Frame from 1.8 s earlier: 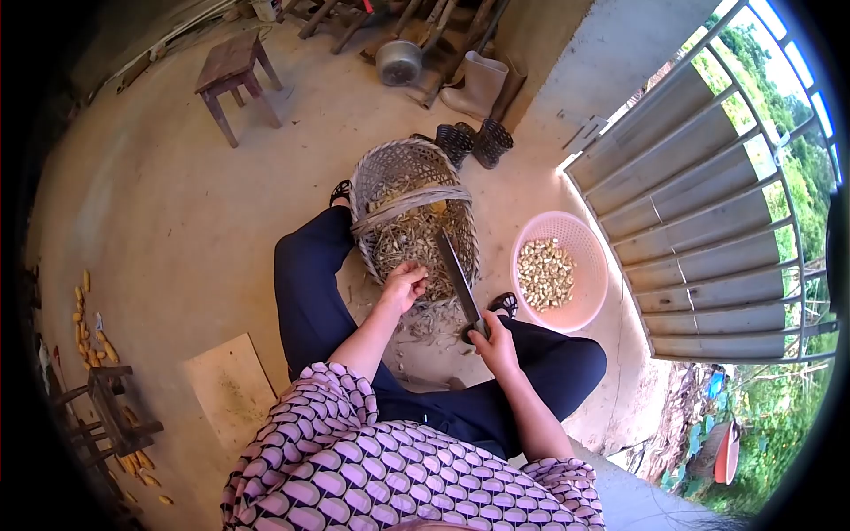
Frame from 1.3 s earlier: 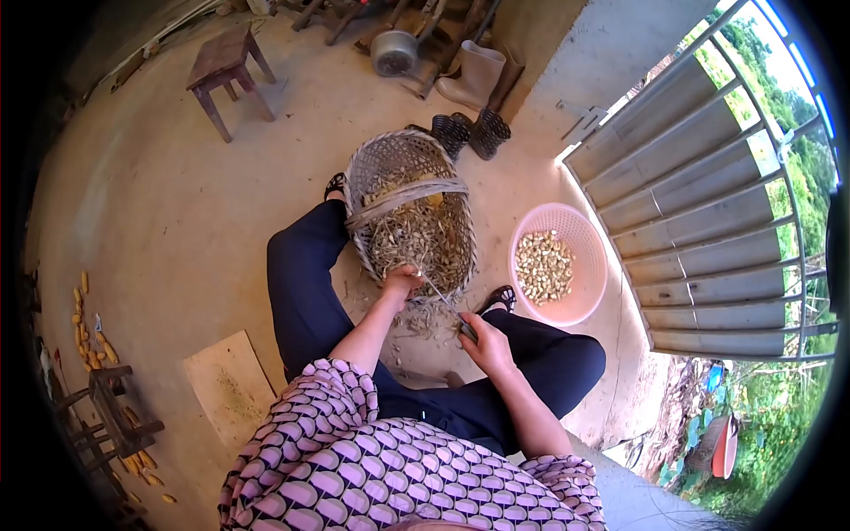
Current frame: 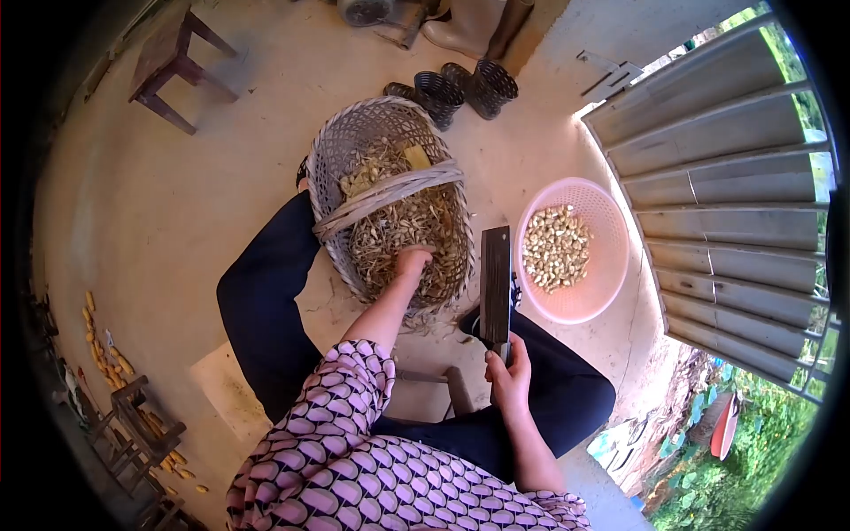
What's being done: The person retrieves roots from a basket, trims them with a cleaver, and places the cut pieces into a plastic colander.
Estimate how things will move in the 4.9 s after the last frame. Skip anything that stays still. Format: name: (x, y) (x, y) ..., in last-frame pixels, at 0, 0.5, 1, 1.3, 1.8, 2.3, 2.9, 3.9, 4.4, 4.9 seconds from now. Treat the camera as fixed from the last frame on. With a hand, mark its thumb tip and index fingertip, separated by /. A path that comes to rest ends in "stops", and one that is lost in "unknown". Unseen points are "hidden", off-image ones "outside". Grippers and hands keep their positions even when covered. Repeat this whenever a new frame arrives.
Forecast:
steel cleaver: (495, 292) (491, 286) (485, 288) (484, 286) (420, 330) (404, 343) (410, 339) (440, 319) (425, 328) (433, 322)
small root piece: hidden hidden (444, 262) (432, 266) (393, 287) hidden hidden (405, 289) (396, 288) (416, 310)
left hand: (429, 256)/(433, 250) (447, 255)/(442, 245) (445, 266)/(444, 258) (426, 259)/(434, 252) (400, 291)/(396, 283) (376, 283)/(377, 278) (382, 286)/(382, 281) (404, 294)/(405, 285) (397, 287)/(387, 287) (419, 308)/(412, 306)
right hand: (489, 355)/(497, 335) (488, 347)/(497, 327) (486, 352)/(495, 331) (482, 356)/(491, 334) (459, 387)/(465, 368) (455, 394)/(454, 379) (456, 391)/(456, 375) (460, 376)/(468, 355) stops

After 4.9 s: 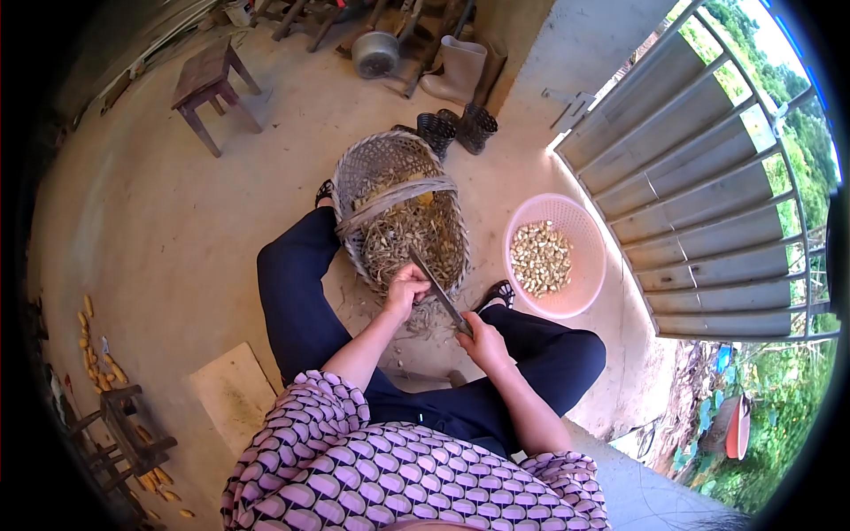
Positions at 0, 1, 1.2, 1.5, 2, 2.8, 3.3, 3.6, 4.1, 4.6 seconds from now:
steel cleaver: (438, 289) (486, 262) (485, 263) (486, 256) (448, 274) (422, 289) (421, 290) (453, 286) (442, 282) (432, 298)
small root piece: hidden hidden hidden (434, 254) (413, 264) (385, 262) (381, 263) (425, 275) (400, 281) (409, 278)
left hand: (426, 282)/(420, 278) (442, 272)/(446, 269) (444, 276)/(447, 273) (430, 254)/(436, 250) (420, 270)/(415, 262) (398, 269)/(397, 260) (395, 271)/(396, 262) (426, 281)/(425, 271) (403, 270)/(400, 270) (403, 271)/(402, 270)
right hand: (460, 337)/(465, 317) (488, 305)/(492, 294) (487, 304)/(492, 294) (486, 303)/(491, 291) (466, 333)/(471, 312) (462, 340)/(463, 322) (461, 341)/(460, 323) (468, 331)/(474, 311) (464, 332)/(470, 312) (458, 339)/(460, 317)

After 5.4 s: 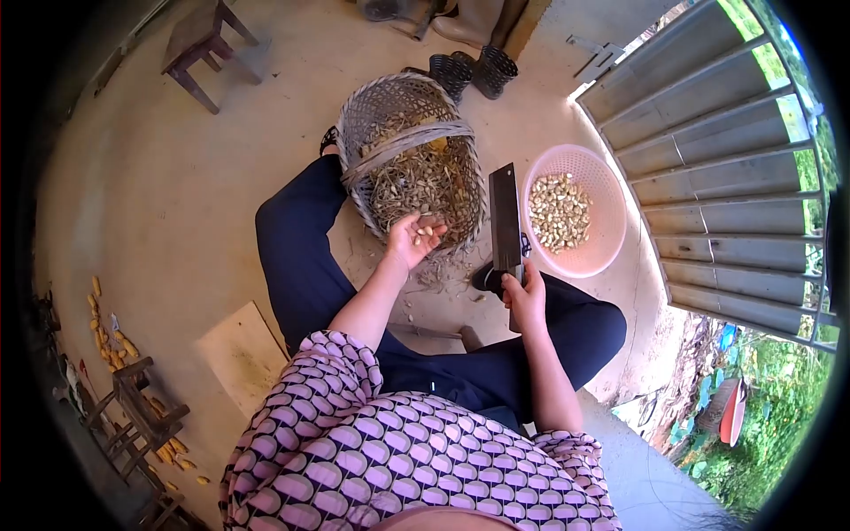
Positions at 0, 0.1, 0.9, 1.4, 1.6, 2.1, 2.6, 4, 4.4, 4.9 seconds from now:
steel cleaver: (506, 226) (510, 222) (504, 218) (507, 213) (507, 213) (500, 216) (487, 216) (439, 245) (445, 250) (476, 234)
small root piece: hidden hidden hidden hidden hidden hidden (445, 214) (400, 217) (410, 216) (426, 225)
left hand: (416, 212)/(431, 215) (416, 205)/(429, 209) (449, 218)/(449, 218) (451, 230)/(451, 225) (434, 228)/(437, 224) (450, 234)/(451, 233) (446, 219)/(445, 214) (411, 219)/(413, 217) (419, 224)/(416, 223) (426, 220)/(433, 216)
right hand: (504, 276)/(510, 262) (508, 273)/(512, 261) (506, 263)/(511, 252) (508, 264)/(513, 250) (506, 270)/(512, 254) (500, 269)/(507, 253) (494, 275)/(500, 256) (481, 298)/(479, 281) (479, 301)/(480, 280) (488, 289)/(497, 269)

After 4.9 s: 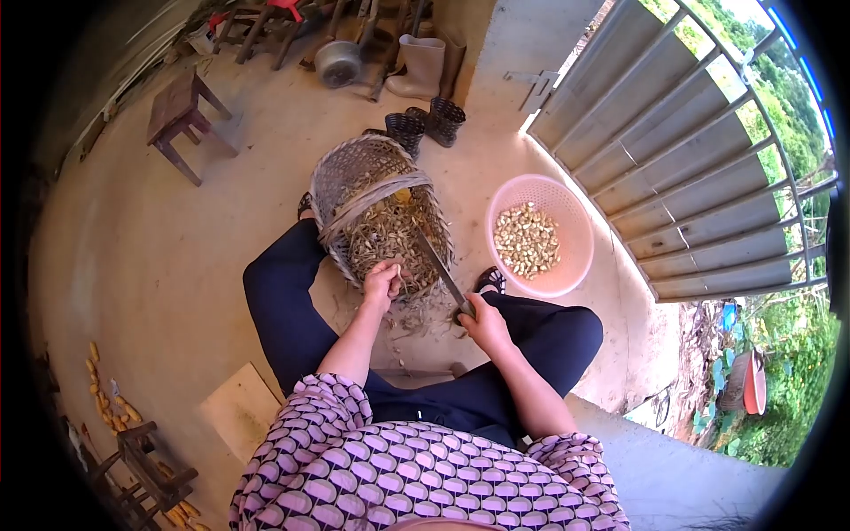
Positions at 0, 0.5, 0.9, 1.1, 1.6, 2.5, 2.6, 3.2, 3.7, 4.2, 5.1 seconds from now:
steel cleaver: (441, 269) (417, 282) (418, 284) (437, 283) (464, 251) (462, 249) (458, 250) (408, 274) (407, 279) (431, 280) (422, 273)
small root piece: (397, 269) (391, 273) (391, 273) (420, 280) hidden hidden hidden hidden hidden hidden hidden
small root piece: hidden hidden hidden hidden hidden (420, 257) (418, 255) (384, 265) (382, 270) (415, 272) (404, 269)
left hand: (397, 265)/(403, 261) (388, 263)/(386, 265) (391, 266)/(386, 269) (416, 271)/(413, 268) (398, 235)/(400, 233) (417, 251)/(417, 252) (416, 251)/(416, 252) (388, 257)/(384, 255) (383, 258)/(381, 255) (407, 266)/(406, 265) (398, 261)/(399, 270)
right hand: (460, 317)/(467, 298) (449, 325)/(450, 304) (449, 327)/(450, 307) (457, 323)/(461, 305) (470, 301)/(474, 286) (470, 298)/(474, 282) (468, 302)/(472, 284) (453, 327)/(451, 306) (454, 328)/(450, 309) (453, 320)/(457, 300) (452, 323)/(455, 301)

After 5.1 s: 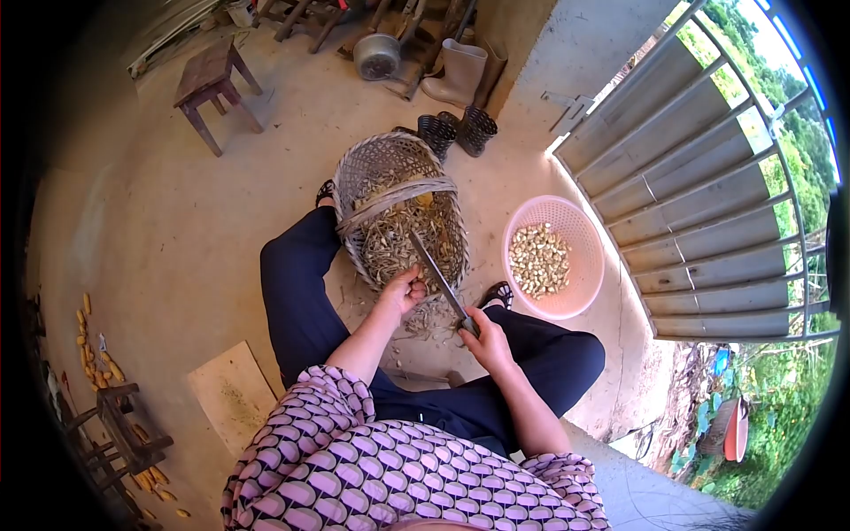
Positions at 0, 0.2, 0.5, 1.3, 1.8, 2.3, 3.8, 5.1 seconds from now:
steel cleaver: (440, 279) (434, 297) (441, 294) (450, 284) (467, 268) (487, 261) (503, 249) (417, 294)
small root piece: hidden hidden hidden hidden hidden hidden (426, 261) (382, 246)
left hand: (415, 263)/(415, 272) (410, 268)/(411, 272) (416, 274)/(415, 273) (433, 280)/(433, 274) (422, 274)/(429, 274) (434, 270)/(441, 280) (422, 261)/(422, 259) (381, 252)/(389, 253)
right hand: (462, 332)/(468, 311) (458, 337)/(459, 315) (461, 335)/(464, 314) (464, 329)/(470, 311) (473, 322)/(480, 303) (486, 319)/(493, 302) (497, 300)/(506, 287) (465, 346)/(460, 325)

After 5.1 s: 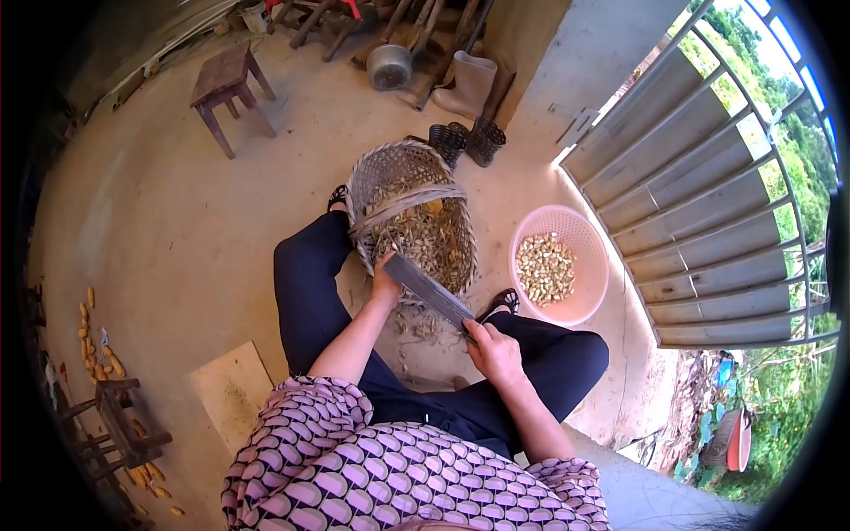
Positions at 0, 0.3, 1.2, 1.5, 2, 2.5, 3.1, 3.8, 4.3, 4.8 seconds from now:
steel cleaver: (429, 293) (432, 288) (472, 254) (462, 256) (439, 278) (436, 282) (477, 263) (489, 268) (503, 265) (498, 257)
small root piece: (394, 248) (396, 249) (464, 311) (444, 291) (409, 274) (410, 275) (467, 300) (427, 273) hidden hidden
left hand: (393, 254)/(402, 255) (405, 262)/(409, 261) (461, 308)/(464, 307) (442, 281)/(439, 280) (410, 262)/(407, 266) (415, 266)/(409, 271) (461, 301)/(462, 297) (430, 262)/(435, 259) (445, 263)/(446, 258) (449, 266)/(448, 263)
right hand: (474, 345)/(470, 324) (473, 342)/(471, 321) (468, 316)/(484, 293) (468, 316)/(480, 296) (459, 329)/(467, 311) (458, 331)/(464, 317) (475, 312)/(482, 301) (484, 319)/(494, 309) (492, 308)/(503, 299) (491, 298)/(501, 289)

